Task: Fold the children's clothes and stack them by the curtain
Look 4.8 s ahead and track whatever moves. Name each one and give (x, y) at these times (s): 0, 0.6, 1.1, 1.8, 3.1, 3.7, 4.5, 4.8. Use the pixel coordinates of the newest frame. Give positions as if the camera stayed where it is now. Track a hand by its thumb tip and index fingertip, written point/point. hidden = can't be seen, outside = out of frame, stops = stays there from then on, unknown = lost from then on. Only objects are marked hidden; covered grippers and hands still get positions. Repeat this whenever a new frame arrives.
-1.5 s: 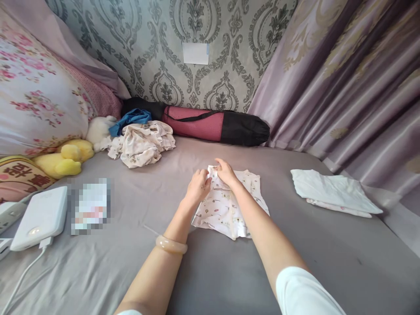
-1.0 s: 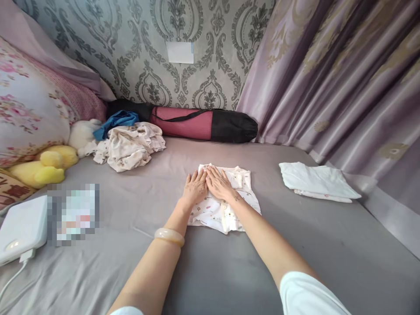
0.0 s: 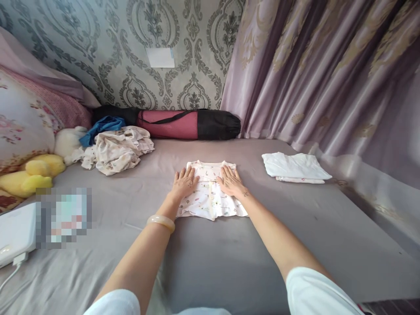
white patterned baby shirt: (211, 190) (211, 190) (211, 190) (211, 190) (212, 189) (214, 181) (211, 171) (211, 171)
left hand: (198, 177)/(195, 170) (204, 169)/(203, 159) (200, 173)/(195, 164) (181, 186)/(179, 184) (183, 210)/(188, 202) (189, 173)/(191, 175) (193, 163)/(191, 159) (190, 165)/(188, 160)
right hand: (218, 177)/(223, 168) (214, 174)/(215, 162) (224, 173)/(227, 163) (245, 184)/(244, 190) (251, 212)/(240, 205) (244, 182)/(239, 182) (238, 166)/(237, 159) (237, 169)/(238, 161)

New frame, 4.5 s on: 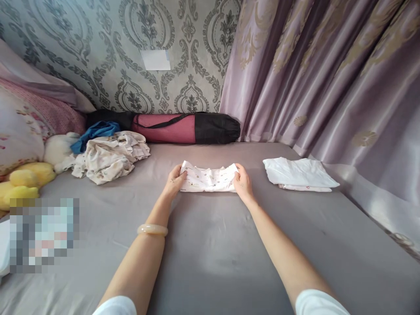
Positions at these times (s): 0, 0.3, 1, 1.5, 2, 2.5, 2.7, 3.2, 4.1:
left hand: (189, 171)/(188, 166) (186, 172)/(184, 166) (173, 172)/(174, 166) (175, 172)/(179, 164) (202, 182)/(198, 174) (195, 176)/(189, 168) (193, 179)/(187, 172) (196, 178)/(197, 171) unknown
right hand: (238, 173)/(236, 165) (237, 175)/(238, 167) (210, 172)/(209, 163) (191, 175)/(194, 167) (209, 179)/(210, 170) (222, 177)/(227, 167) (223, 179)/(226, 171) (240, 177)/(240, 182) (231, 179)/(232, 180)

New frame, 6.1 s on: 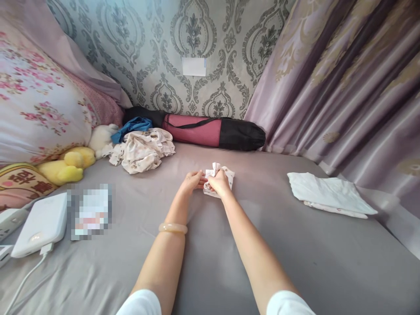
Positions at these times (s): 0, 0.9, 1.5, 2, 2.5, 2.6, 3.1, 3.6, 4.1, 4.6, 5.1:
white patterned baby shirt: (218, 180) (217, 182) (216, 183) (213, 182) (213, 182) (213, 182) (213, 182) (222, 184) (233, 174) (233, 187) (225, 188)
left hand: (205, 170)/(206, 176) (211, 179)/(208, 179) (205, 181)/(203, 173) (199, 178)/(200, 173) (192, 173)/(192, 170) (191, 173)/(192, 169) (192, 172)/(193, 169) (220, 177)/(222, 174) (227, 172)/(228, 168) (222, 182)/(221, 180) (207, 177)/(206, 175)
right hand: (208, 178)/(211, 175) (224, 183)/(222, 172) (224, 182)/(220, 175) (226, 170)/(228, 160) (211, 177)/(213, 168) (216, 175)/(220, 165) (207, 185)/(210, 176) (229, 181)/(230, 186) (239, 165)/(231, 166) (239, 174)/(235, 169) (217, 174)/(222, 162)

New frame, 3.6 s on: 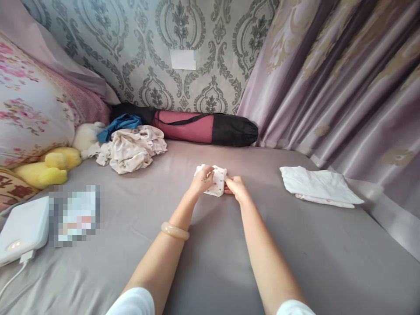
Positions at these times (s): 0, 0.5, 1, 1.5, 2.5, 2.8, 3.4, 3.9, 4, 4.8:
white patterned baby shirt: (213, 180) (221, 170) (223, 183) (216, 185) (214, 184) (218, 184) (224, 176) (229, 179) (231, 181) (218, 174)
left hand: (212, 173)/(215, 170) (218, 169)/(219, 164) (215, 178)/(214, 177) (200, 174)/(199, 172) (203, 177)/(202, 176) (211, 177)/(207, 180) (214, 173)/(220, 169) (224, 175)/(222, 170) (224, 175)/(223, 173) (208, 168)/(206, 161)
right hand: (222, 177)/(223, 182) (230, 161)/(222, 162) (232, 170)/(228, 165) (209, 171)/(214, 158) (221, 181)/(227, 174) (239, 178)/(238, 173) (247, 168)/(230, 172) (234, 173)/(229, 172) (231, 178)/(230, 175) (233, 173)/(222, 176)

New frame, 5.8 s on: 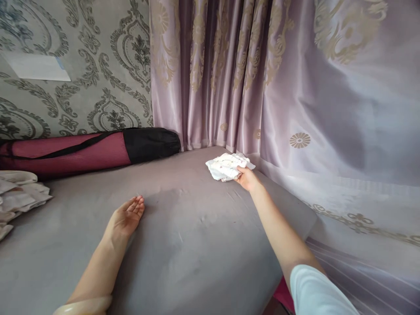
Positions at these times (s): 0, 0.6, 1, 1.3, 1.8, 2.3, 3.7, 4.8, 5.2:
pale pink patterned baby garment: (13, 198) (13, 198) (13, 198) (13, 198) (13, 198) (13, 198) (13, 198) (13, 198) outside
left hand: (137, 204)/(135, 198) (138, 203)/(136, 198) (137, 203)/(137, 199) (138, 203)/(136, 198) (139, 203)/(137, 198) (138, 202)/(138, 198) (139, 197)/(138, 195) (4, 242)/(8, 228) outside
right hand: (236, 167)/(235, 164) (236, 163)/(237, 160) (242, 164)/(243, 160) (228, 173)/(233, 161) (223, 177)/(231, 163) (224, 174)/(230, 162) (219, 168)/(223, 155) (154, 213)/(154, 203) (153, 213)/(153, 205)

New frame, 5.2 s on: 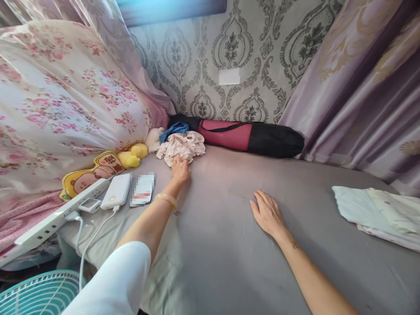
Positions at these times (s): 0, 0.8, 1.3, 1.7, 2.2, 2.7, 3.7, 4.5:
pale pink patterned baby garment: (182, 148) (195, 149) (213, 162) (226, 179) (241, 186) (255, 198) (254, 195) (248, 190)
left hand: (187, 169)/(189, 164) (199, 140)/(195, 139) (241, 161)/(241, 161) (261, 208)/(274, 202) (222, 185)/(229, 171) (231, 177)/(223, 178) (254, 225)/(256, 202) (244, 191)/(244, 193)
right hand: (253, 202)/(253, 195) (253, 202)/(253, 194) (254, 200)/(260, 185) (263, 202)/(267, 185) (275, 193)/(271, 187) (299, 191)/(292, 191) (322, 196)/(324, 197) (272, 211)/(264, 203)

